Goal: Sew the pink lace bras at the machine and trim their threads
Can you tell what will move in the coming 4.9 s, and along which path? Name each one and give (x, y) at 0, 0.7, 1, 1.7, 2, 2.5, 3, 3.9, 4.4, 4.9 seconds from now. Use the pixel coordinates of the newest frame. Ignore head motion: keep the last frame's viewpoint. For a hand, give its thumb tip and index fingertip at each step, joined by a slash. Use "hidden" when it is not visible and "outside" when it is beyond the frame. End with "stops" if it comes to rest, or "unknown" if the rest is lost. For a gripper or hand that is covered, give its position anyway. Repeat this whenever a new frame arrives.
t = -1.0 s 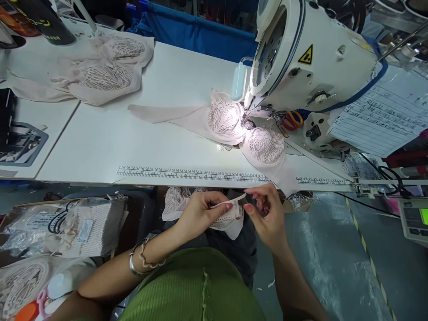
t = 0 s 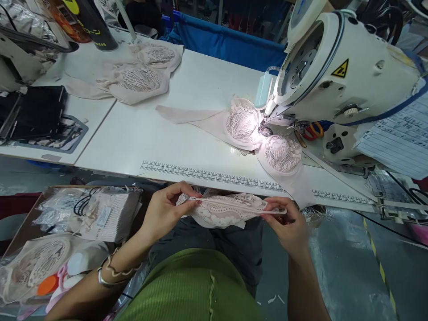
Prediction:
pink lace bra: (226, 210) (229, 210) (232, 224) (240, 220) (239, 220) (238, 221) (237, 222) (233, 218) stops
black thread snips: (281, 214) (302, 215) (286, 224) (277, 215) hidden hidden hidden (255, 220) (254, 218) (258, 219)
left hand: (201, 199)/(196, 199) (200, 200)/(194, 199) (221, 222)/(228, 209) (244, 213)/(240, 222) (244, 211)/(243, 218) (243, 214)/(243, 221) (242, 214)/(240, 223) (241, 208)/(243, 211) stops
right hand: (263, 209)/(266, 204) (276, 209)/(276, 214) (260, 223)/(263, 230) (261, 206)/(252, 211) (255, 212)/(244, 220) (243, 211)/(244, 215) (243, 212)/(244, 212) (240, 213)/(242, 214) (240, 210)/(242, 217) (243, 208)/(243, 215)

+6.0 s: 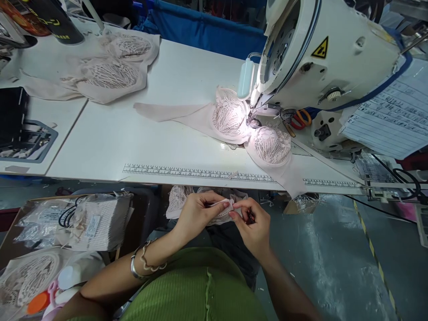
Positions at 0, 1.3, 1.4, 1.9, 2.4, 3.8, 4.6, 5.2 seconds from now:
black thread snips: (247, 215) (243, 216) (244, 217) (244, 211) (244, 210) (241, 205) (237, 205) (236, 203)
right hand: (230, 209)/(233, 210) (227, 213)/(232, 217) (227, 213)/(232, 217) (229, 205)/(231, 204) (229, 204)/(234, 207) (245, 202)/(232, 201) (231, 204)/(235, 208) (231, 203)/(236, 209)

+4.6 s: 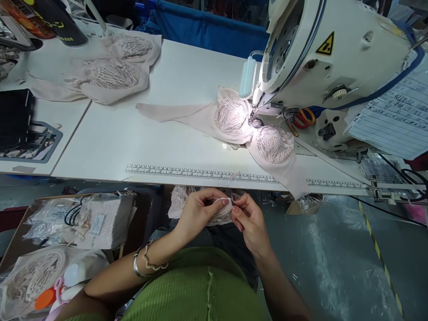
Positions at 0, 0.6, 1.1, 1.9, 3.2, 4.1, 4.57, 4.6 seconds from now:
pink lace bra: (223, 212) (224, 213) (227, 216) (228, 214) (227, 214) (219, 209) (216, 208) (216, 208)
black thread snips: (239, 205) (237, 204) (238, 206) (244, 197) (244, 205) (287, 215) (278, 205) (278, 205)
left hand: (230, 200)/(229, 204) (229, 202)/(229, 206) (232, 206)/(230, 208) (232, 205)/(232, 208) (231, 203)/(229, 195) (190, 197)/(188, 197) (188, 195)/(186, 193) (188, 195)/(185, 192)
right hand: (233, 204)/(236, 208) (233, 203)/(238, 209) (234, 206)/(240, 209) (238, 198)/(241, 200) (232, 205)/(232, 204) (267, 205)/(267, 208) (257, 201)/(257, 204) (258, 201)/(257, 204)

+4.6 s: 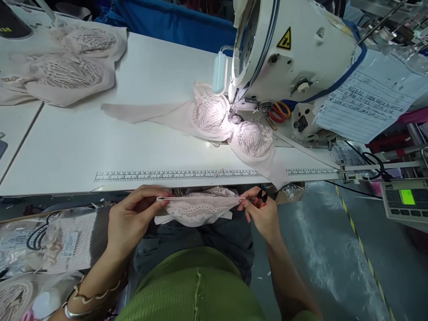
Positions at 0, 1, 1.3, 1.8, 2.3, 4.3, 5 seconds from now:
pink lace bra: (199, 208) (211, 221) (213, 216) (214, 213) (208, 212) (189, 221) (199, 211)
black thread snips: (260, 197) (245, 215) (239, 212) (250, 197) (242, 214) (235, 209) (225, 193)
left hand: (168, 198)/(165, 196) (206, 221)/(215, 208) (215, 211)/(215, 220) (218, 205)/(217, 210) (214, 202)/(214, 204) (163, 212)/(158, 223) (195, 191)/(198, 191)
right hand: (241, 195)/(241, 198) (229, 213)/(230, 222) (221, 211)/(222, 216) (238, 195)/(227, 202) (221, 210)/(221, 212) (223, 210)/(230, 219) (230, 185)/(210, 172)

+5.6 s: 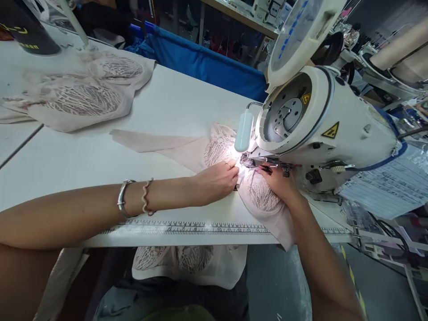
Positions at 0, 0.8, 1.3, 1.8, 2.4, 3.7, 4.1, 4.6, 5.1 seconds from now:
pink lace bra: (239, 172) (239, 172) (237, 170) (235, 170) (238, 172) (230, 172) (226, 167) (222, 160) (221, 158)
black thread snips: (265, 169) (254, 181) (252, 183) (255, 175) (259, 173) (260, 186) (255, 189) stops
left hand: (225, 178)/(224, 185) (224, 171)/(236, 173) (226, 164)/(232, 172) (227, 163)/(232, 170) (233, 186)/(240, 172) (238, 188)/(235, 189) (235, 171)/(237, 175) (229, 170)/(233, 177) (229, 167)/(229, 173)
right hand: (260, 169)/(260, 166) (263, 180)/(242, 168) (260, 180)/(242, 170) (255, 175)/(250, 174) (254, 171)/(257, 177) (260, 181)/(246, 178) (256, 178)/(239, 176) (252, 179)/(240, 177) (251, 180)/(238, 176)

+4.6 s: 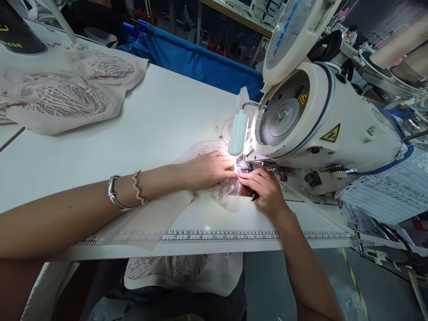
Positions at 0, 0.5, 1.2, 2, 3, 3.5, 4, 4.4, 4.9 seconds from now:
pink lace bra: (217, 162) (217, 161) (215, 152) (215, 147) (210, 133) stops
pink lace bra: (72, 97) (72, 97) (72, 97) (72, 97) (72, 97) (42, 76) (221, 151) (212, 220) (209, 229)
black thread snips: (254, 195) (253, 194) (255, 197) (256, 195) (256, 210) (257, 231) (275, 311) (237, 248) (241, 215)
left hand: (225, 173)/(230, 180) (225, 170)/(225, 176) (227, 169)/(223, 174) (223, 173)/(232, 178) (174, 133)/(170, 110) outside unknown
right hand: (249, 183)/(236, 181) (248, 183)/(235, 179) (249, 183)/(237, 184) (254, 183)/(242, 188) (261, 205)/(245, 205) (254, 220)/(240, 219) outside (219, 248)/(215, 248) (221, 212)/(222, 215)

